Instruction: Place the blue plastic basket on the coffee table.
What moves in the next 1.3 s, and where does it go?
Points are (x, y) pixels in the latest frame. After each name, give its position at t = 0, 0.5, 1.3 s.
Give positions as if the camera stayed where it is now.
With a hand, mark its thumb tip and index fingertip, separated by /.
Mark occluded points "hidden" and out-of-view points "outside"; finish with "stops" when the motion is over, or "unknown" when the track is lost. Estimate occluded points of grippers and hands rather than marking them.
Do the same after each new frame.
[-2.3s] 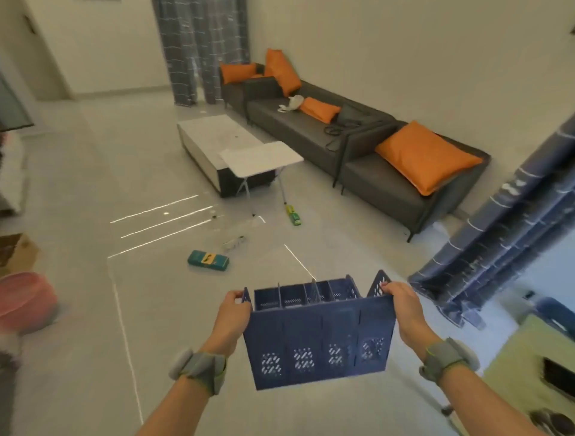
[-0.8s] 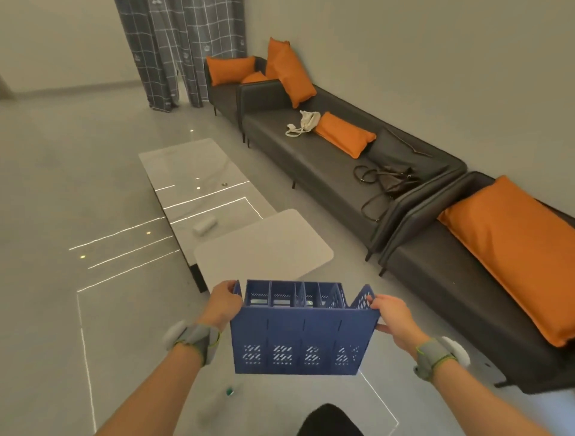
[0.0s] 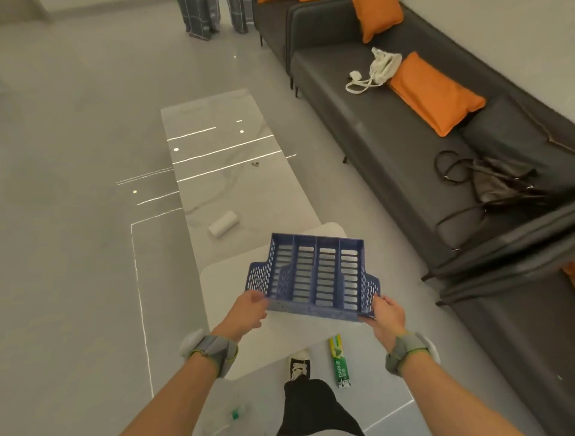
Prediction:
blue plastic basket: (314, 277) (303, 279) (318, 261)
left hand: (266, 301)/(263, 296) (292, 309)/(283, 303) (303, 233)/(306, 223)
right hand: (370, 299)/(366, 297) (339, 333)/(331, 338) (370, 265)/(364, 267)

